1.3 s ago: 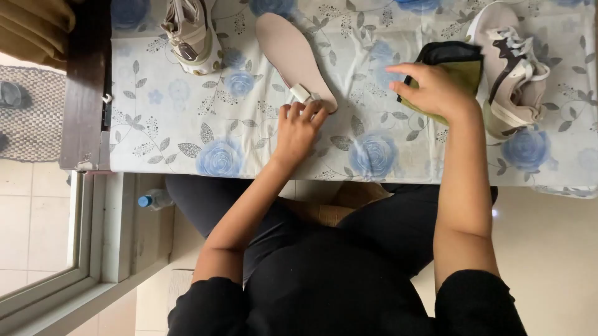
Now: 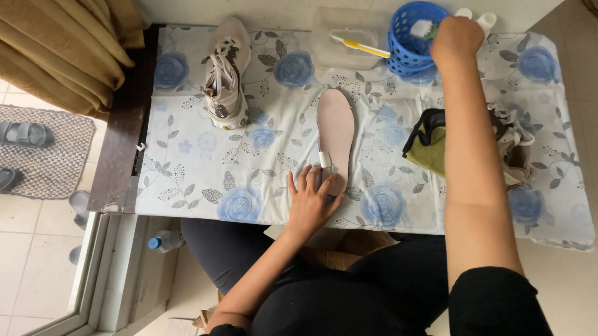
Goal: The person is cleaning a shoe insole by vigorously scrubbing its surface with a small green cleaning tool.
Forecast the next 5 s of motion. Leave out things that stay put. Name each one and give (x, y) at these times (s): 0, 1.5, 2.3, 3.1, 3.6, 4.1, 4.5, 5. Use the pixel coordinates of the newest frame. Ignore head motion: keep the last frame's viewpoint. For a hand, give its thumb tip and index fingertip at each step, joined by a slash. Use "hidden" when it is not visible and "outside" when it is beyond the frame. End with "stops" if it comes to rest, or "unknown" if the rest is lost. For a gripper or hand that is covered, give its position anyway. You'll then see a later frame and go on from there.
pink shoe insole with blue underside: (335, 140) (346, 136) (327, 142) (330, 144) (346, 156) (344, 154) (344, 152) (342, 150)
green scrub brush with white bristles: (429, 31) (357, 34) (351, 43) (341, 84) (359, 142) (368, 122) (364, 117) (354, 112)
left hand: (342, 195)/(332, 176) (324, 154)/(320, 163) (314, 177)/(310, 150) (333, 180)/(312, 152) (335, 196)/(341, 163) (349, 194)/(344, 169) stops
right hand: (435, 42)/(447, 47) (366, 49)/(370, 40) (362, 55)/(362, 47) (358, 97)/(356, 92) (369, 161)/(368, 142) (369, 134)/(376, 118) (366, 129)/(371, 115) (355, 123)/(360, 113)

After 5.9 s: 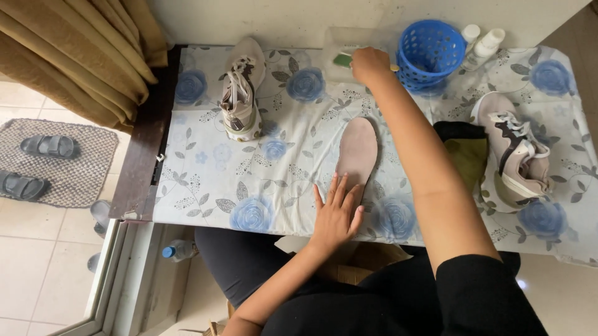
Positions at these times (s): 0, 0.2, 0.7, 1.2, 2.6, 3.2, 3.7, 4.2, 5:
green scrub brush with white bristles: (348, 61) (357, 34) (369, 59) (368, 131) (354, 123) (354, 137) (367, 134) (373, 127) (345, 54)
right hand: (353, 64)/(360, 72) (364, 40)/(364, 36) (374, 69)/(375, 54) (369, 143)/(374, 129) (356, 132)/(360, 121) (357, 148)/(363, 135) (370, 146)/(374, 135) (375, 139)/(380, 129) (350, 56)/(355, 62)

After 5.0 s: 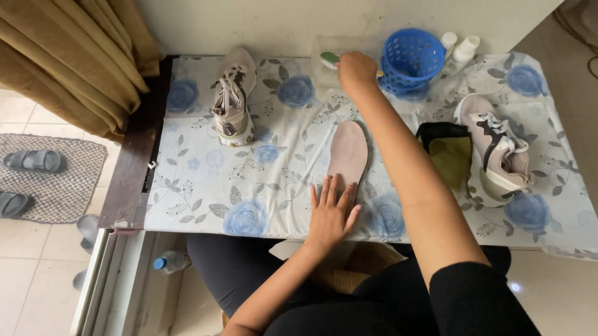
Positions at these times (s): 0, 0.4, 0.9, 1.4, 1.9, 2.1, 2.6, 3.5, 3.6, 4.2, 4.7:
pink shoe insole with blue underside: (347, 168) (346, 168) (347, 173) (346, 182) (348, 182) (348, 183) (346, 182) (345, 183) (344, 182) (346, 174) (346, 175)
green scrub brush with white bristles: (334, 61) (337, 54) (359, 65) (366, 140) (364, 158) (366, 163) (366, 159) (361, 166) (359, 167) (360, 142) (341, 149)
left hand: (360, 207)/(352, 183) (357, 205)/(348, 186) (328, 191)/(331, 177) (329, 203)/(314, 175) (342, 208)/(350, 185) (346, 206)/(351, 186) (349, 206)/(349, 190) (359, 219)/(352, 198) (361, 220)/(351, 198) (365, 218)/(360, 189) (364, 218)/(360, 188)
right hand: (338, 63)/(344, 68) (344, 60)/(347, 61) (360, 90)/(367, 69) (374, 148)/(373, 137) (374, 170)/(369, 152) (378, 175)/(371, 155) (378, 169)/(367, 151) (367, 170)/(383, 169) (370, 176)/(384, 171) (366, 151)/(383, 152) (348, 157)/(359, 155)

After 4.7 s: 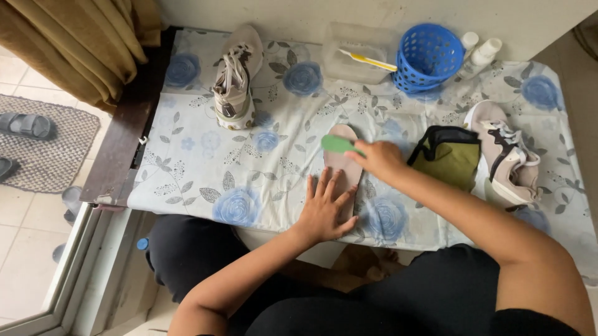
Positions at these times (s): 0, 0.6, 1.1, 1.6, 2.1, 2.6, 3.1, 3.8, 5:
green scrub brush with white bristles: (341, 146) (353, 130) (338, 157) (348, 142) (358, 124) (354, 51) (356, 48) (363, 106) (354, 139)
right hand: (347, 154)/(359, 153) (359, 139)/(373, 140) (347, 164)/(359, 166) (355, 150)/(364, 153) (364, 133)/(378, 134) (362, 60)/(366, 63) (360, 58)/(368, 59) (377, 117)/(379, 115) (359, 148)/(362, 133)

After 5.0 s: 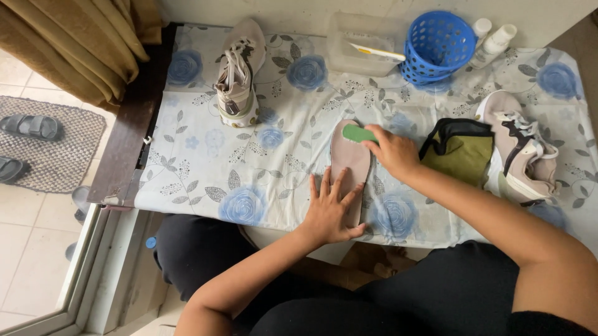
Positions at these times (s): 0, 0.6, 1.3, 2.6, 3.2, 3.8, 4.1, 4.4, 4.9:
green scrub brush with white bristles: (361, 134) (356, 136) (356, 128) (347, 151) (362, 127) (369, 149) (367, 126) (370, 156) (367, 164)
right hand: (366, 144)/(369, 128) (362, 145)/(353, 128) (360, 138)/(356, 120) (350, 160)/(342, 145) (366, 136)/(360, 119) (372, 159)/(367, 145) (368, 134)/(365, 118) (370, 166)/(371, 148) (366, 175)/(372, 159)

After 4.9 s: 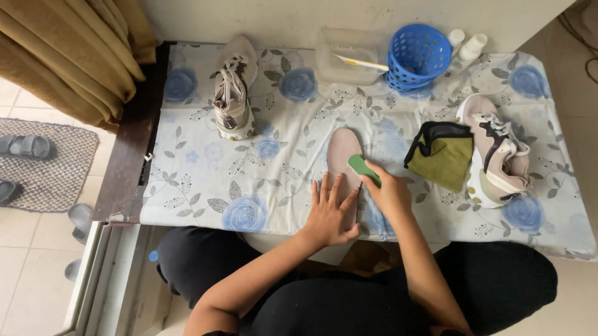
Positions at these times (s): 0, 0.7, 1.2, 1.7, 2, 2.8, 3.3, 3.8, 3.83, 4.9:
green scrub brush with white bristles: (363, 168) (356, 142) (355, 148) (343, 142) (340, 163) (346, 121) (340, 59) (366, 63) (365, 66) (364, 159)
right hand: (362, 178)/(366, 162) (354, 150)/(357, 136) (355, 157)/(358, 143) (341, 151)/(347, 136) (338, 174)/(343, 157) (344, 129)/(347, 119) (344, 63)/(354, 66) (367, 73)/(372, 66) (368, 73)/(374, 64) (367, 171)/(371, 158)

